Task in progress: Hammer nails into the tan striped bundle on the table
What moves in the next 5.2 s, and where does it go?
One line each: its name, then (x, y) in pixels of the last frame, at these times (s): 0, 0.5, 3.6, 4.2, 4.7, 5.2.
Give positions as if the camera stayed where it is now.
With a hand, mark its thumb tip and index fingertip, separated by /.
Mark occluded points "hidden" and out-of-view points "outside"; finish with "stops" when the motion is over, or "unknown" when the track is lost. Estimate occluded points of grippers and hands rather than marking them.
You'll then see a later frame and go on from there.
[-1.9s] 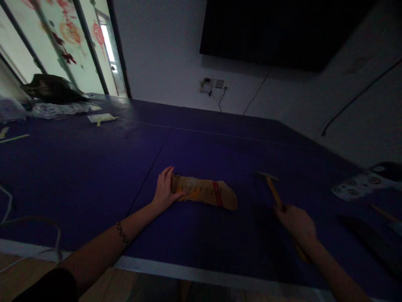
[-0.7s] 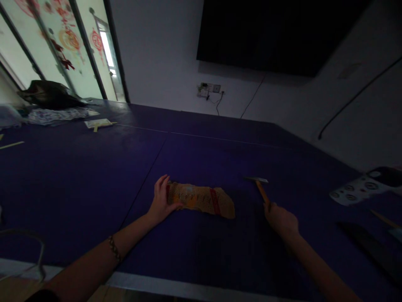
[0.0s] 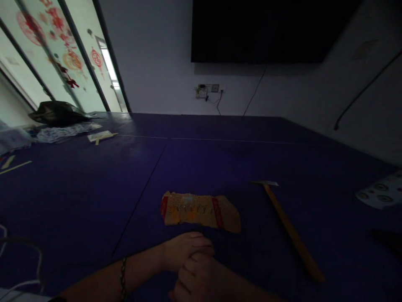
left hand: (206, 266)/(213, 258) (207, 259)/(211, 257) (208, 245)/(208, 250) (195, 234)/(202, 231) (191, 255)/(199, 231) (192, 252)/(201, 234)

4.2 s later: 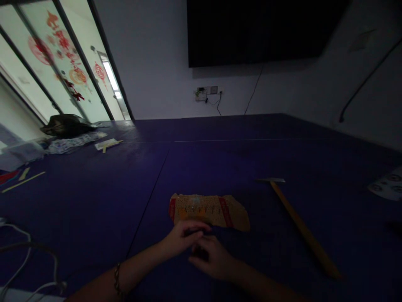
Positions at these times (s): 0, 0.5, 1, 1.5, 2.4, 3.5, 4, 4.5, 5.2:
left hand: (205, 235)/(211, 232) (202, 256)/(208, 232) (203, 253)/(210, 235) (201, 246)/(211, 236) (200, 249)/(210, 233) stops
right hand: (190, 263)/(189, 257) (188, 270)/(183, 247) (188, 273)/(183, 243) (189, 272)/(185, 241) (192, 264)/(184, 242) (194, 264)/(182, 244) stops

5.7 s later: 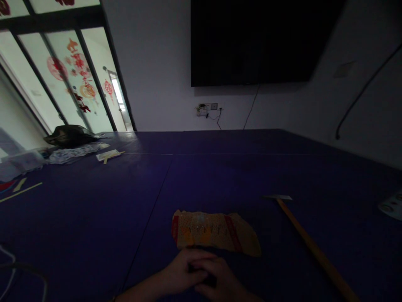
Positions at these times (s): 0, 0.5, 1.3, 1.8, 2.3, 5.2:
left hand: (205, 280)/(217, 259) (209, 279)/(218, 259) (209, 279)/(217, 258) (208, 279)/(217, 258) (208, 279)/(217, 259) (214, 290)/(219, 271)

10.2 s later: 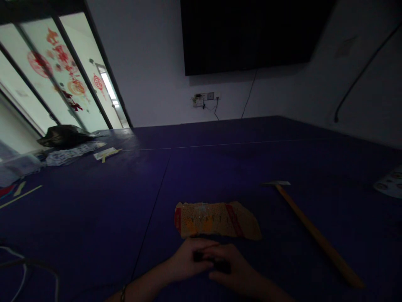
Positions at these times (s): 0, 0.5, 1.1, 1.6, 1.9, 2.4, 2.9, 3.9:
left hand: (213, 271)/(220, 247) (214, 271)/(221, 247) (214, 271)/(220, 246) (213, 271)/(220, 246) (213, 271)/(221, 247) (213, 271)/(220, 246) (214, 268)/(220, 247) (208, 236)/(211, 229)
right hand: (209, 278)/(200, 260) (209, 278)/(202, 259) (209, 279)/(202, 258) (210, 279)/(201, 260) (209, 280)/(202, 259) (210, 280)/(202, 259) (210, 280)/(202, 257) (213, 204)/(210, 199)

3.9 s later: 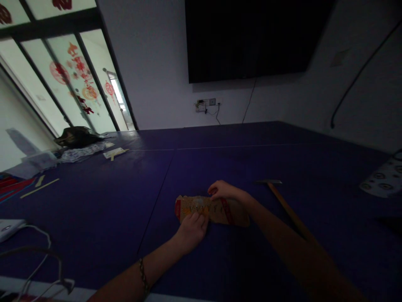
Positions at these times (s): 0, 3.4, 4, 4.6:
tan bundle with red stripes: (212, 211) (276, 222) stops
left hand: (204, 225)/(207, 220) (255, 209)/(262, 206) (244, 213)/(251, 208) (203, 249)/(212, 224)
right hand: (210, 199)/(208, 194) (277, 201)/(278, 204) (284, 193)/(276, 188) (204, 256)/(194, 232)

